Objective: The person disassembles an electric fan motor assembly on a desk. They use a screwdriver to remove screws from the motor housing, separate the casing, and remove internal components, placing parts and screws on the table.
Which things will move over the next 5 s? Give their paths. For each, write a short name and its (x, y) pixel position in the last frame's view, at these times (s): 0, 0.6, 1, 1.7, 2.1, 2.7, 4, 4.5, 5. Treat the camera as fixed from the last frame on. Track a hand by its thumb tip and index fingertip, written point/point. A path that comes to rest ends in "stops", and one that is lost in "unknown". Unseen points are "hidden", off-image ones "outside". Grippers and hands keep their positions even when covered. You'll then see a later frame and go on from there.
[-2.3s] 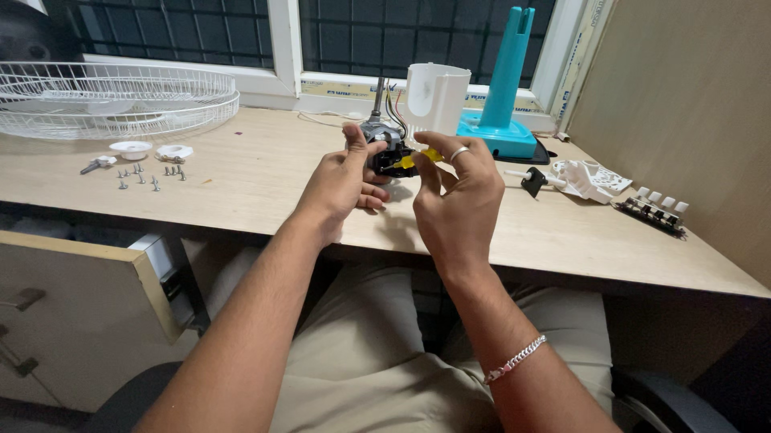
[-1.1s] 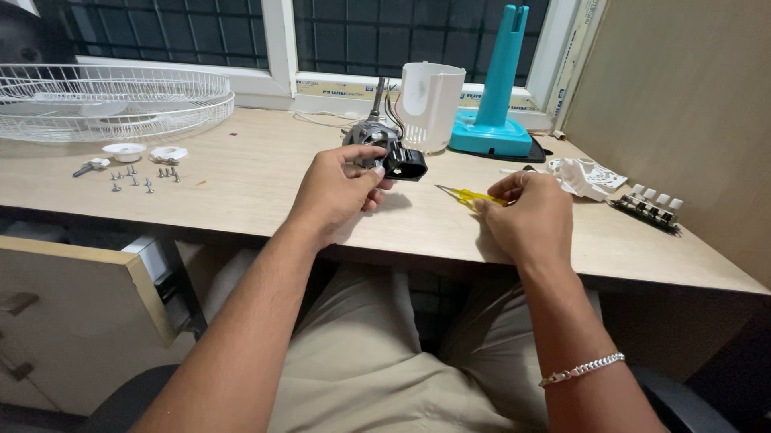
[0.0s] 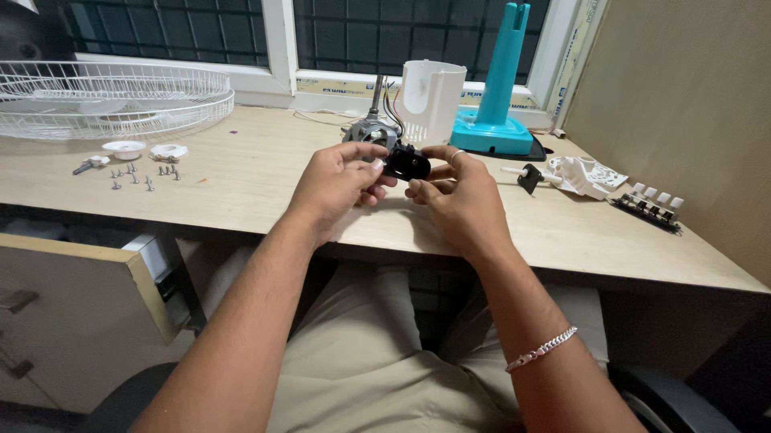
black plastic gearbox housing: (407, 164) (406, 163) (407, 163) (403, 162) (395, 173) (412, 182) (410, 191) stops
left hand: (379, 165)/(388, 154) (378, 150)/(386, 162) (383, 161)/(387, 164) (378, 158)/(387, 169) (377, 160)/(380, 173) (370, 158)/(371, 160) (339, 145)/(338, 135) (155, 165)/(143, 148) (167, 177)/(146, 163)
right hand: (414, 182)/(419, 154) (411, 183)/(421, 160) (414, 180)/(424, 157) (415, 180)/(420, 152) (410, 188)/(412, 156) (425, 192)/(435, 171) (344, 145)/(345, 146) (217, 189)/(230, 174) (212, 191)/(224, 177)

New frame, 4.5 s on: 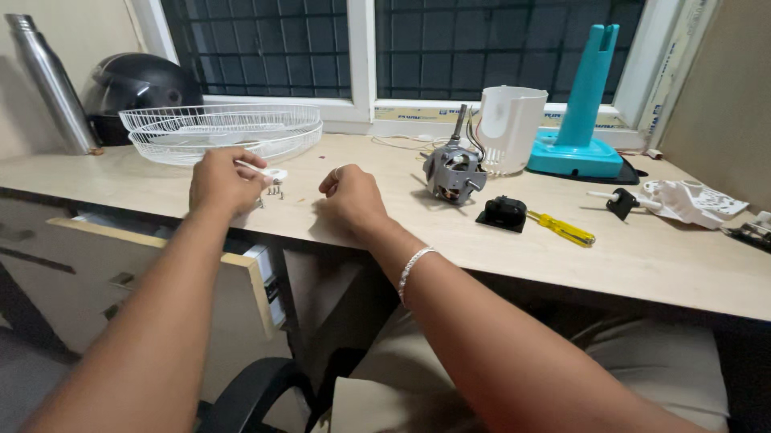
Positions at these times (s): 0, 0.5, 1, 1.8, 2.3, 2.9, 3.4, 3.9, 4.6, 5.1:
grey metal fan motor: (453, 173) (453, 173) (453, 173) (453, 173) (453, 173) (453, 173) (453, 173) (473, 179) (467, 176) (464, 178)
left hand: (269, 185)/(261, 170) (277, 195)/(263, 183) (254, 178)/(239, 181) (253, 197)/(244, 193) (259, 204)/(249, 199) (260, 207)/(245, 199) (284, 158)/(269, 155) (475, 196)/(458, 161) (453, 188)/(444, 185) (451, 176)/(443, 162)
right hand: (315, 206)/(326, 193) (312, 208)/(322, 196) (312, 209)/(321, 197) (317, 206)/(319, 200) (318, 206)/(320, 202) (319, 214)/(320, 211) (338, 232)/(342, 222) (493, 183)/(504, 179) (493, 178)/(497, 174) (473, 204)/(483, 181)

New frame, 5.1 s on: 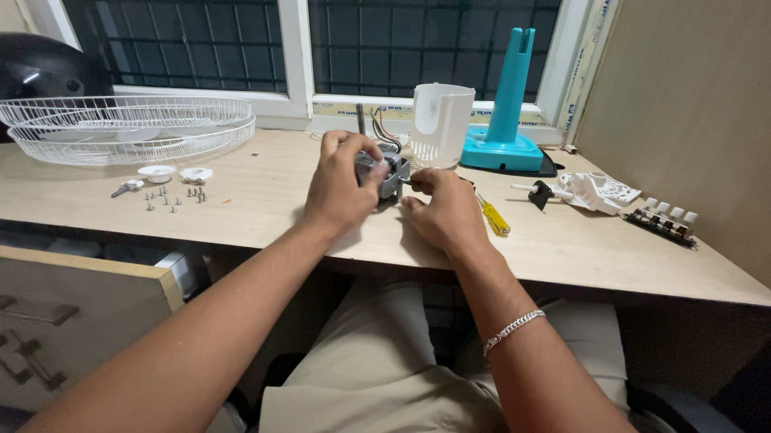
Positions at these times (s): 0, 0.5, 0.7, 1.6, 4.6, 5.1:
left hand: (383, 172)/(374, 158) (353, 145)/(355, 131) (342, 142)/(339, 130) (330, 159)/(310, 160) (321, 153)/(330, 166) (321, 154)/(332, 166)

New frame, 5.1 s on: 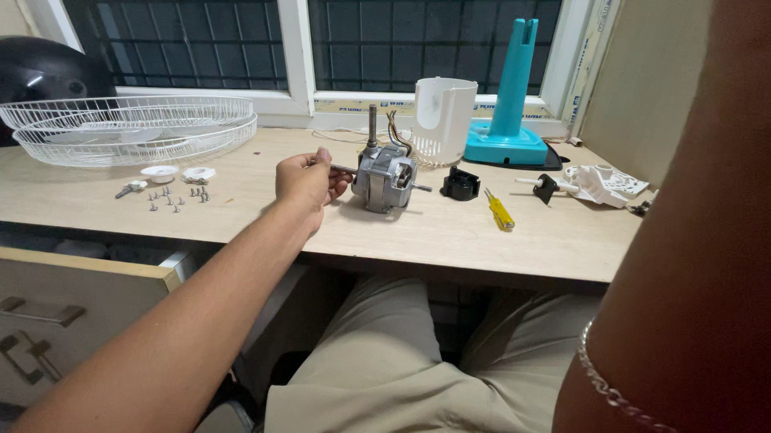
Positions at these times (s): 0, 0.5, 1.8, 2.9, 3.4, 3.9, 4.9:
yellow-handled screwdriver: (499, 210) (499, 210) (499, 210) (499, 210) hidden hidden (432, 198)
left hand: (324, 152)/(336, 164) (323, 152)/(334, 165) (337, 165)/(319, 158) (406, 188)/(363, 150) (384, 179)/(364, 148) (378, 179)/(360, 148) (400, 199)/(362, 151)

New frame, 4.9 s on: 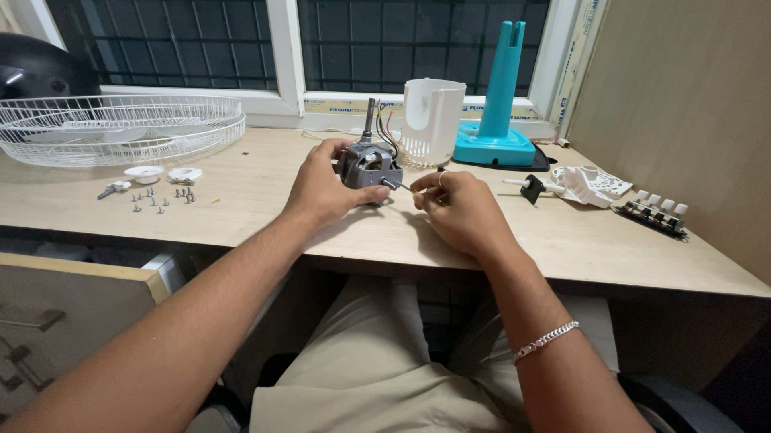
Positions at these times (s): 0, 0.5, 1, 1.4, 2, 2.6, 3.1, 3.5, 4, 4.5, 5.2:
yellow-handled screwdriver: (420, 196) (420, 195) (419, 195) (416, 194) (412, 191) (424, 180) (410, 177) (392, 166) (389, 168) (388, 165) (400, 171)
right hand: (422, 197)/(416, 187) (421, 198)/(414, 188) (418, 198)/(412, 188) (414, 200)/(411, 189) (414, 193)/(413, 187) (418, 189)/(421, 174) (392, 171)/(394, 172) (399, 153)/(392, 186) (394, 159)/(392, 192) (394, 163)/(394, 184) (391, 163)/(392, 175)

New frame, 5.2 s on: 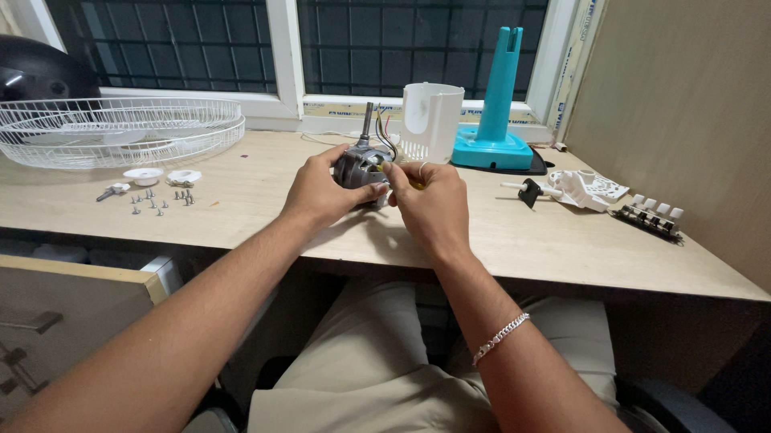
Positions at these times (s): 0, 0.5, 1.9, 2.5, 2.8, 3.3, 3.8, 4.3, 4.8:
yellow-handled screwdriver: (396, 174) (379, 167) (381, 170) (400, 170) (401, 170) (400, 169) (401, 167) (405, 164) (400, 184)
left hand: (385, 194)/(343, 148) (381, 196)/(347, 147) (389, 194)/(357, 161) (392, 188)/(343, 157) (396, 197)/(349, 162) (396, 194)/(358, 163) (393, 184)/(348, 167) (378, 177)/(350, 165) (351, 164)/(347, 147)
right hand: (387, 167)/(389, 178) (382, 168)/(386, 168) (389, 168)/(387, 164) (407, 162)/(404, 179) (408, 163)/(405, 181) (407, 163)/(404, 183) (407, 164)/(405, 180) (414, 160)/(408, 177) (404, 172)/(403, 190)

